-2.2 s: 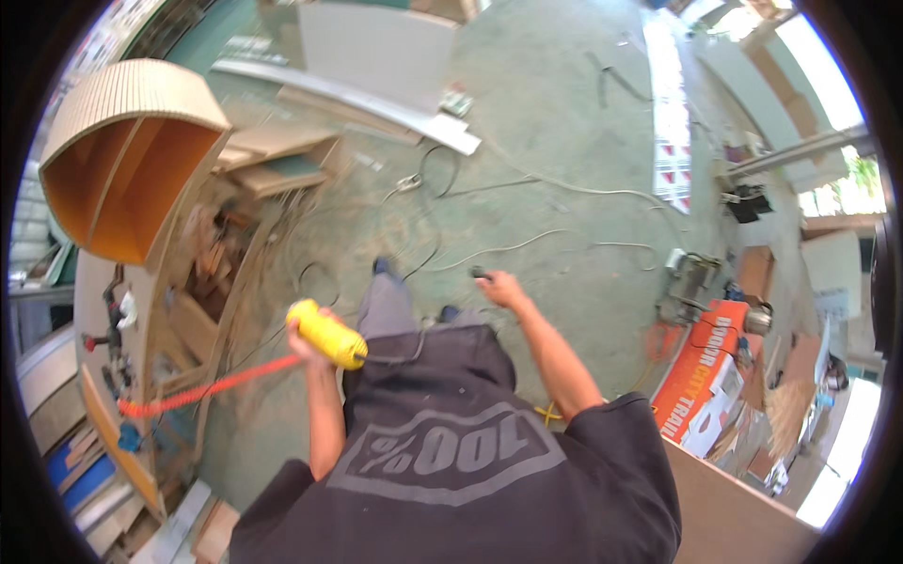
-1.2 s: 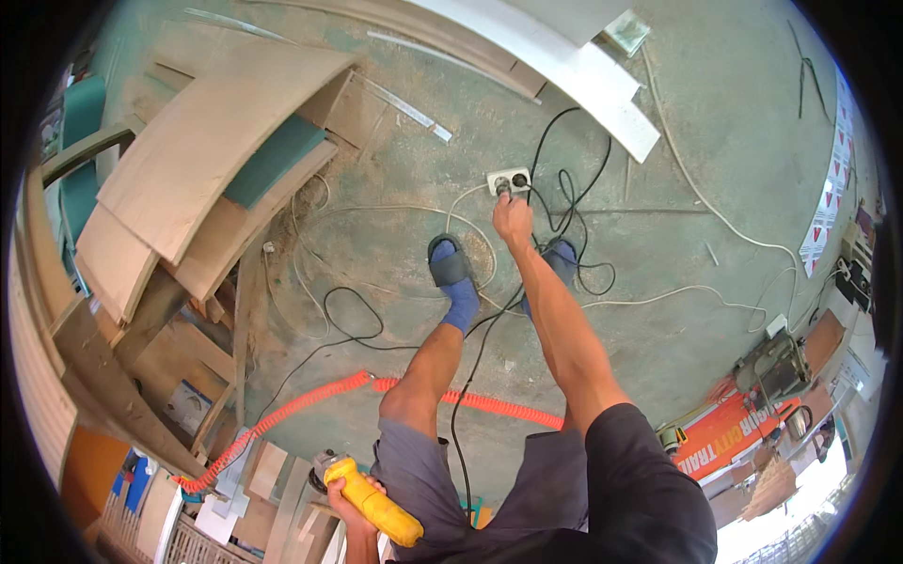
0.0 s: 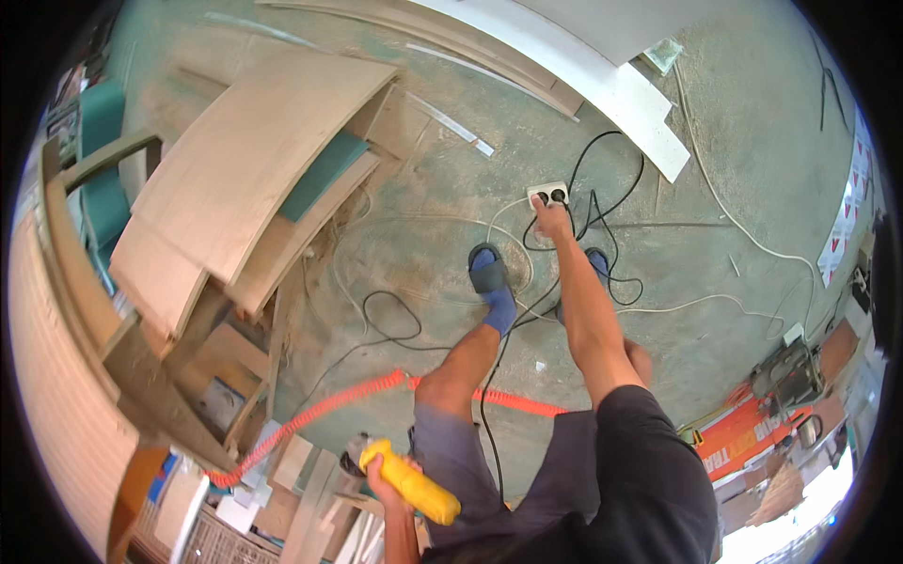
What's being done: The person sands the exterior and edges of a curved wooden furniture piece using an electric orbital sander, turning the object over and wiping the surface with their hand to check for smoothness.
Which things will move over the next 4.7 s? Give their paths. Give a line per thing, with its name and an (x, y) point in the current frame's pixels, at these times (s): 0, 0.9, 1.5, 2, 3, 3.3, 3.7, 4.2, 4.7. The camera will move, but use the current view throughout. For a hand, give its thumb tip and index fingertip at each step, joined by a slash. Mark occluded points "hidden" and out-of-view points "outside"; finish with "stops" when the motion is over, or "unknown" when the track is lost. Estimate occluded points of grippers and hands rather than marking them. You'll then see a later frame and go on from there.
yellow electric sander: (401, 477) outside outside outside outside hidden hidden hidden hidden
left hand: (371, 459)/(393, 458) outside outside outside outside outside unknown
right hand: (530, 196)/(540, 211) outside/(725, 542) outside outside unknown

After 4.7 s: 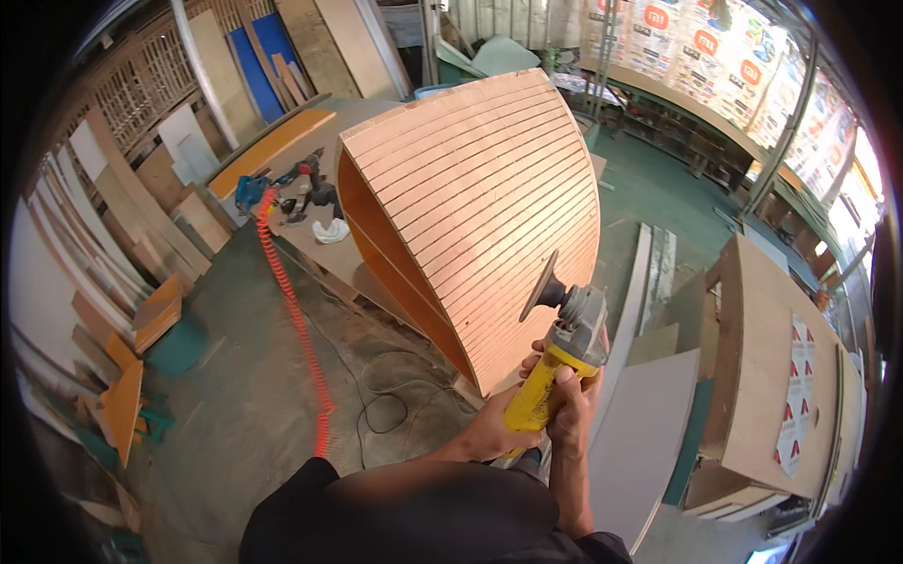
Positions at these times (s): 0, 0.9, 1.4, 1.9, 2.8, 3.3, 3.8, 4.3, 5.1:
yellow electric sander: (553, 371) (559, 228) (455, 146) (427, 146) (455, 137) (451, 139) (419, 146) (506, 119) (575, 106)
left hand: (541, 436)/(547, 400) (582, 318)/(559, 286) (460, 273)/(449, 267) (459, 279)/(458, 280) (460, 279)/(460, 287) (460, 278)/(459, 290) (456, 282)/(458, 285) (448, 292)/(449, 291) (426, 301)/(422, 299)
right hand: (559, 368)/(592, 318) (533, 204)/(557, 139) (412, 144)/(422, 93) (396, 158)/(398, 102) (417, 138)/(424, 90) (411, 139)/(418, 92) (385, 157)/(387, 101) (467, 110)/(474, 75) (544, 85)/(548, 60)

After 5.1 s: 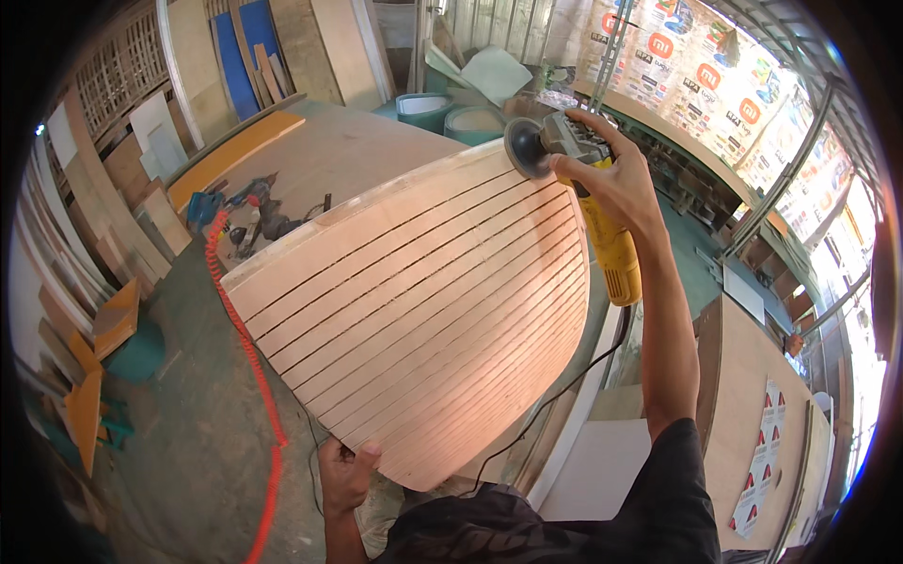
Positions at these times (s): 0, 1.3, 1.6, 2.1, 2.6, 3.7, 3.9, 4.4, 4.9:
yellow electric sander: (598, 200) (607, 195) (624, 206) (600, 193) (549, 216) (382, 315) (351, 339) (368, 348) (392, 331)
left hand: (372, 441)/(368, 431) (368, 443)/(364, 435) (371, 437)/(368, 431) (373, 440)/(371, 431) (395, 437)/(394, 418) (406, 420)/(410, 410) (408, 423)/(412, 413) (409, 420)/(414, 407) (412, 418)/(415, 402)
right hand: (561, 165)/(570, 119) (573, 157)/(581, 115) (591, 162)/(600, 121) (564, 154)/(572, 111) (499, 182)/(505, 116) (308, 301)/(303, 197) (288, 323)/(272, 214) (294, 329)/(285, 214) (315, 305)/(314, 194)

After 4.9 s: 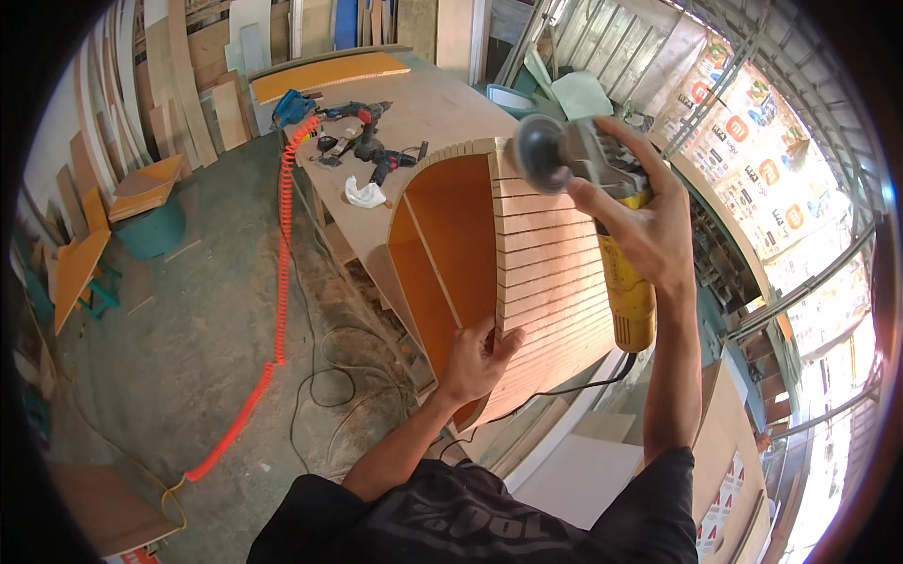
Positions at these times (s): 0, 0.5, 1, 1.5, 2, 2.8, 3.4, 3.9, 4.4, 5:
yellow electric sander: (621, 226) (596, 219) (597, 228) (639, 227) (679, 224) (694, 367) (620, 472) (627, 466) (612, 479) (680, 313)
left hand: (520, 333)/(516, 325) (520, 337)/(518, 325) (519, 334)/(517, 328) (509, 340)/(506, 334) (494, 340)/(490, 333) (614, 209)/(613, 149) (636, 204)/(630, 151) (520, 196)/(474, 134) (509, 182)/(461, 121) (469, 119)/(465, 133)
right hand: (578, 189)/(597, 126) (548, 195)/(567, 122) (552, 201)/(568, 131) (605, 195)/(622, 142) (665, 187)/(674, 155) (713, 333)/(723, 317) (646, 436)/(651, 430) (653, 431)/(660, 425) (641, 444)/(649, 437) (673, 279)/(697, 229)

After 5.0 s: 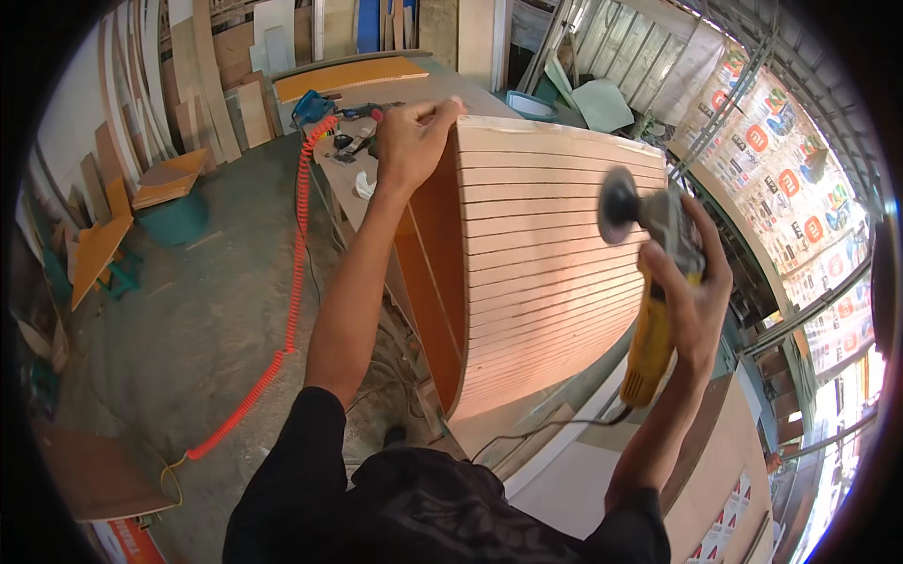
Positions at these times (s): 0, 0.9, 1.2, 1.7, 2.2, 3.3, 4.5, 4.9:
yellow electric sander: (663, 290) (569, 197) (636, 203) (691, 231) (675, 234) (667, 261) (561, 399) (567, 400)
left hand: (451, 104)/(453, 119) (487, 313)/(487, 301) (470, 313)/(471, 296) (459, 308)/(455, 296) (424, 327)/(451, 326) (476, 202)/(471, 142) (438, 111)/(414, 87) (435, 112)/(415, 99)
right hand: (651, 251)/(680, 202) (521, 172)/(549, 114) (612, 167)/(630, 130) (684, 190)/(698, 173) (661, 191)/(676, 163) (656, 217)/(676, 192) (590, 382)/(597, 381) (595, 381)/(602, 379)

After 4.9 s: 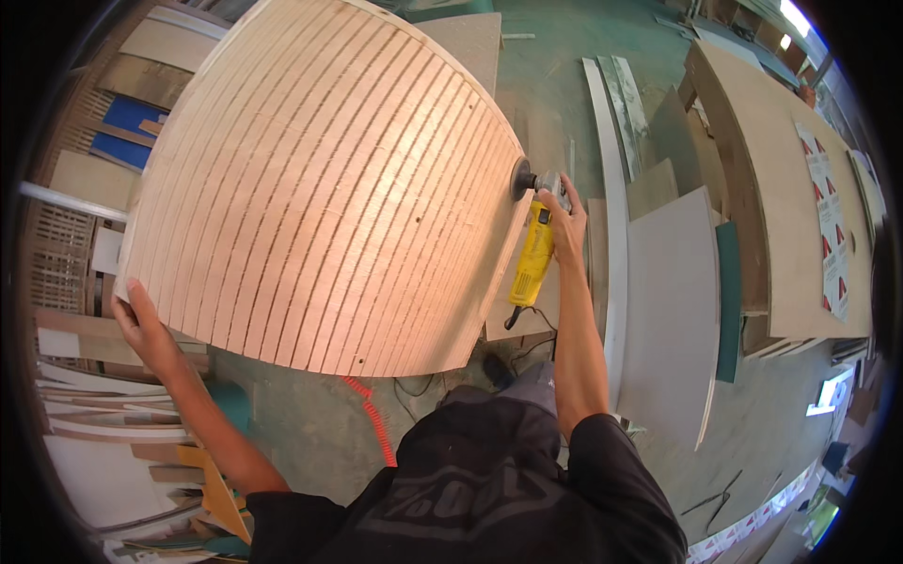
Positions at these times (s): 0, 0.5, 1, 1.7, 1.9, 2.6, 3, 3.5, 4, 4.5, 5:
yellow electric sander: (540, 234) (458, 80) (407, 39) (529, 274) (529, 278) (483, 257) (393, 140) (233, 333) (511, 138) (622, 277) (624, 295)
left hand: (127, 284)/(129, 278) (141, 272)/(138, 262) (139, 274)/(133, 264) (189, 305)/(201, 282) (187, 307)/(201, 283) (194, 304)/(204, 275) (195, 303)/(220, 281) (230, 348)/(243, 302) (203, 287)/(151, 284) (346, 62)/(278, 39) (465, 201)/(441, 146)
right hand: (542, 192)/(554, 177) (395, 31)/outside (326, 18)/outside (533, 231)/(550, 214) (535, 241)/(550, 225) (456, 217)/(490, 164) (314, 117)/(344, 42) (216, 338)/(159, 283) (452, 86)/(481, 37) (625, 223)/(634, 196) (640, 235)/(636, 231)

